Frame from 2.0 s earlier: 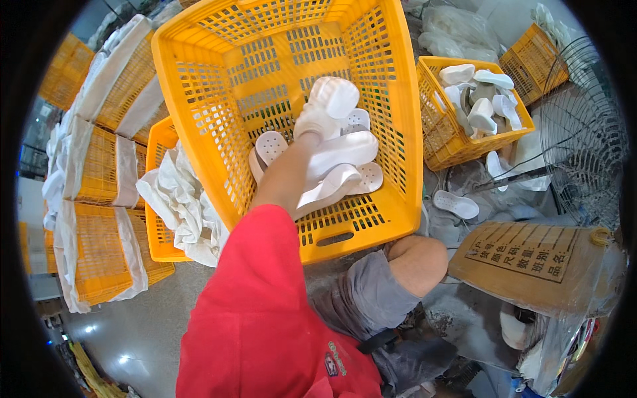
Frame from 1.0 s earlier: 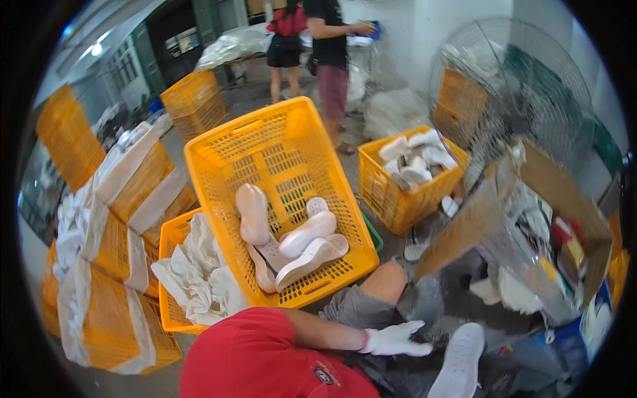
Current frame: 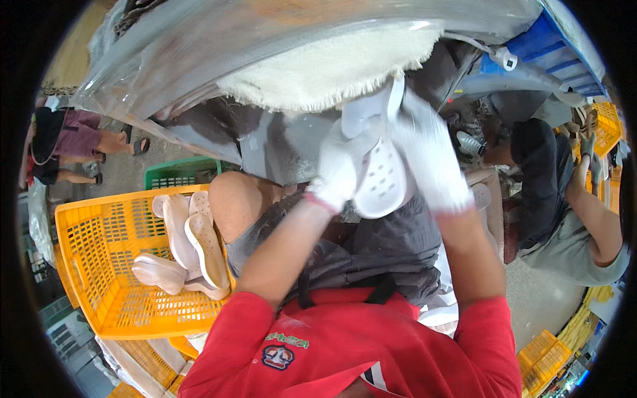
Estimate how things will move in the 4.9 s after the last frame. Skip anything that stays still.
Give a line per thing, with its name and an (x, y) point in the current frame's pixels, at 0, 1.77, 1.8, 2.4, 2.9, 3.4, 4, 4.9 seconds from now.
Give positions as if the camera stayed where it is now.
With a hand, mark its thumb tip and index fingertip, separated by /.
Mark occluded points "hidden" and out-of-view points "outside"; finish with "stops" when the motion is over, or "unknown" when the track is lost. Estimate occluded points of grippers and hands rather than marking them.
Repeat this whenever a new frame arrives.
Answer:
white shoe sole: (378, 154) (355, 173) (350, 171) (338, 131) (349, 163) (370, 178) hidden hidden
white shoe sole: (178, 231) (178, 231) (178, 231) (178, 231) (178, 231) (178, 231) (178, 231) (408, 174)
left hand: (374, 128)/(371, 114) (327, 95)/(353, 94) (328, 92)/(354, 93) (311, 90)/(342, 93) (331, 105)/(354, 104) (307, 109)/(333, 98) (178, 208)/(175, 212) (381, 143)/(376, 129)
right hand: (378, 123)/(389, 100) (320, 165)/(317, 129) (318, 171)/(315, 132) (311, 170)/(337, 134) (324, 219)/(330, 176) (405, 224)/(399, 204) (444, 206)/(448, 182) (411, 245)/(429, 216)

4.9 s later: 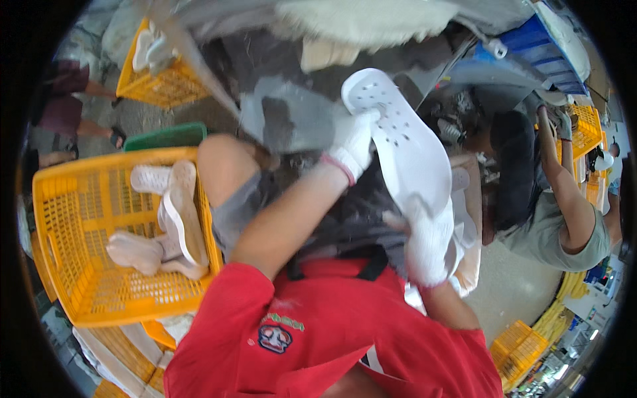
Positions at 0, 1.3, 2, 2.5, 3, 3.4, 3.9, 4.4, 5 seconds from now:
white shoe sole: (403, 144) (378, 84) (374, 122) (362, 85) (377, 136) (372, 129) (361, 91) (384, 139) hidden
left hand: (384, 109)/(378, 97) (358, 85)/(344, 82) (325, 66)/(368, 72) (357, 69)/(348, 67) (340, 42)/(366, 51) (330, 69)/(363, 72) (322, 78)/(350, 68) (313, 77)/(342, 74) (190, 161)/(177, 164)
right hand: (416, 200)/(428, 177) (417, 60)/(417, 54) (365, 151)/(358, 115) (340, 88)/(360, 84) (348, 123)/(353, 76) (361, 186)/(379, 137) (331, 102)/(338, 77) (404, 162)/(397, 149) (448, 154)/(442, 148)

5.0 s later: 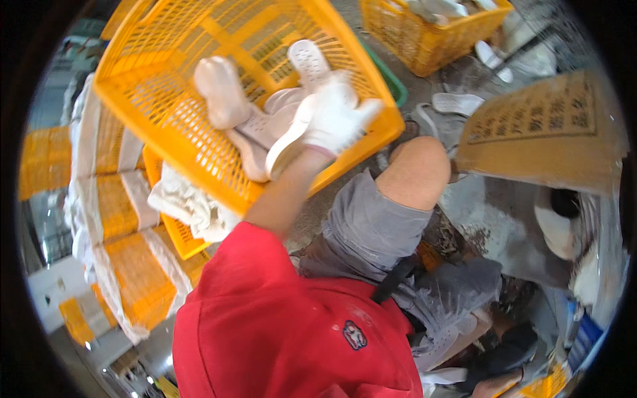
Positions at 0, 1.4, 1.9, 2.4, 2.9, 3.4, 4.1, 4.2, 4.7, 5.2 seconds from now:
white shoe sole: (293, 137) (483, 214) (531, 231) (519, 268) (491, 229) (513, 241) (505, 224) (510, 218) (483, 250) (494, 229)
left hand: (373, 109)/(358, 94) (506, 238)/(519, 213) (541, 228)/(530, 222) (538, 251)/(533, 253) (512, 181)/(522, 207) (524, 217)/(523, 206) (508, 217)/(504, 210) (510, 208)/(507, 200) (533, 177)/(539, 211) (522, 178)/(527, 207)
right hand: (497, 319)/(496, 309) (544, 244)/(546, 236) (535, 268)/(544, 268) (498, 297)/(519, 275) (497, 259)/(520, 249) (518, 261)/(528, 257) (514, 245)/(524, 250) (514, 242)/(526, 245) (505, 251)/(534, 232) (491, 241)/(517, 237)

